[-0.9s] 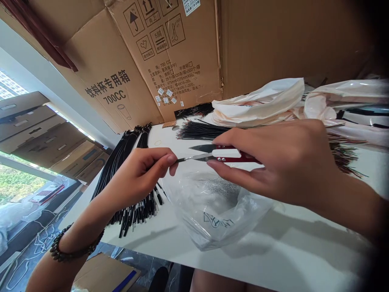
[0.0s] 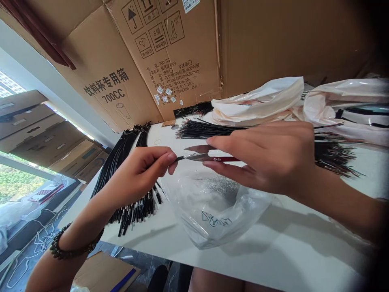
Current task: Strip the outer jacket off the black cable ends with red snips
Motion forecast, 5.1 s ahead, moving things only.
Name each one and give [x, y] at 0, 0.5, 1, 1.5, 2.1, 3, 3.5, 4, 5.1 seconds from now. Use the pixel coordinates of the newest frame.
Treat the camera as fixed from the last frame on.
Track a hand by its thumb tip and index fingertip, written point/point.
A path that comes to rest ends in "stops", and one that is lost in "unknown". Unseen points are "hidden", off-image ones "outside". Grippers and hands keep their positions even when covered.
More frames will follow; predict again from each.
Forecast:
red thread snips: [216, 154] [203, 155] [207, 164] [241, 150] [223, 186] [215, 174] [241, 130] [217, 202] hidden
single black cable: [179, 158] [183, 154] [192, 160] [203, 179] [196, 188] [194, 207] [178, 175] [193, 166] [203, 140]
left hand: [176, 155]/[167, 177] [182, 154]/[172, 176] [189, 160]/[184, 179] [198, 177]/[192, 193] [193, 183]/[194, 199] unknown
right hand: [205, 158]/[215, 150] [210, 156]/[212, 149] [216, 162]/[217, 163] [220, 163]/[229, 156] [223, 181]/[211, 189] [211, 222]/[235, 193] [220, 153]/[216, 157] [221, 177]/[213, 165] [250, 86]/[256, 81]

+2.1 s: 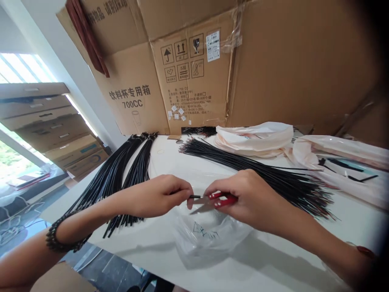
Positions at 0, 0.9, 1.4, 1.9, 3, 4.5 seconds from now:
red thread snips: [218, 200] [215, 186] [239, 157] [214, 207] hidden [212, 168]
single black cable: [194, 197] [196, 207] [185, 181] [199, 176] [208, 158] [188, 165]
right hand: [218, 196]/[207, 201] [208, 219]/[228, 204] [222, 170]/[218, 173] [220, 188]/[214, 179] [251, 123]/[257, 120] [219, 162]/[212, 163]

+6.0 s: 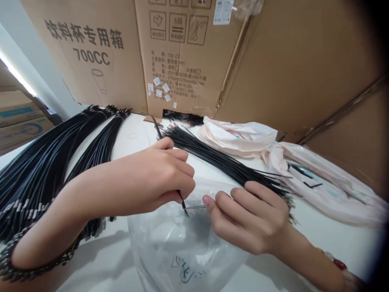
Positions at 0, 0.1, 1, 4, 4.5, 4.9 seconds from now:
red thread snips: [203, 207] [200, 210] [201, 211] hidden hidden [210, 218]
single black cable: [182, 202] [182, 205] [177, 210] [179, 206] [179, 211] [179, 205]
left hand: [185, 193]/[174, 201] [184, 193]/[172, 202] [186, 198]/[161, 203] [183, 203]/[180, 201] [184, 206]/[180, 207] [185, 200]/[181, 202]

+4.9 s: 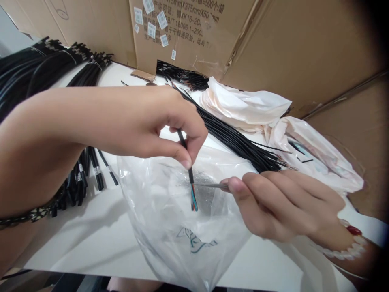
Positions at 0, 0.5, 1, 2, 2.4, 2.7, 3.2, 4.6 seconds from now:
red thread snips: [221, 186] [217, 175] [216, 172] [220, 176] [225, 174] [218, 169] [217, 167] [218, 170]
single black cable: [190, 170] [187, 162] [187, 161] [191, 163] [193, 161] [189, 158] stops
left hand: [200, 165]/[191, 168] [197, 157]/[184, 157] [197, 155]/[185, 156] [199, 149]/[186, 156] [203, 147]/[186, 155] [199, 145]/[182, 147] [198, 145]/[183, 149] [201, 150]/[185, 151]
right hand: [226, 176]/[235, 187] [222, 165]/[236, 182] [220, 163]/[230, 176] [226, 161]/[237, 177] [228, 163]/[238, 179] [223, 160]/[233, 176] [222, 158]/[234, 174] [225, 161]/[236, 179]

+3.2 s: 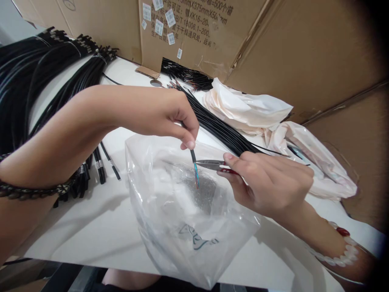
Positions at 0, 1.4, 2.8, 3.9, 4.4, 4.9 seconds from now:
red thread snips: [219, 166] [220, 169] [219, 174] [218, 173] [219, 174] [215, 171]
left hand: [202, 144]/[186, 147] [206, 149]/[188, 149] [207, 155]/[191, 155] [196, 152]/[179, 153] [194, 153]/[178, 154] [199, 152]/[177, 156]
right hand: [224, 158]/[235, 174] [227, 160]/[237, 178] [224, 165]/[233, 182] [221, 168]/[230, 176] [222, 171]/[227, 174] [219, 165]/[226, 176]

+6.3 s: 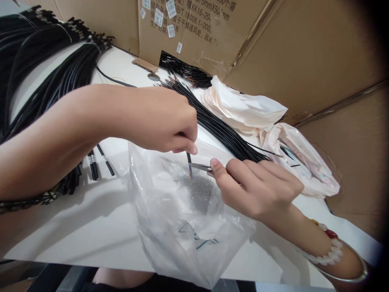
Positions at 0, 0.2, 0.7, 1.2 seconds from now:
left hand: [193, 146]/[172, 147] [190, 147]/[169, 147] [189, 143]/[166, 143] [201, 143]/[160, 138]

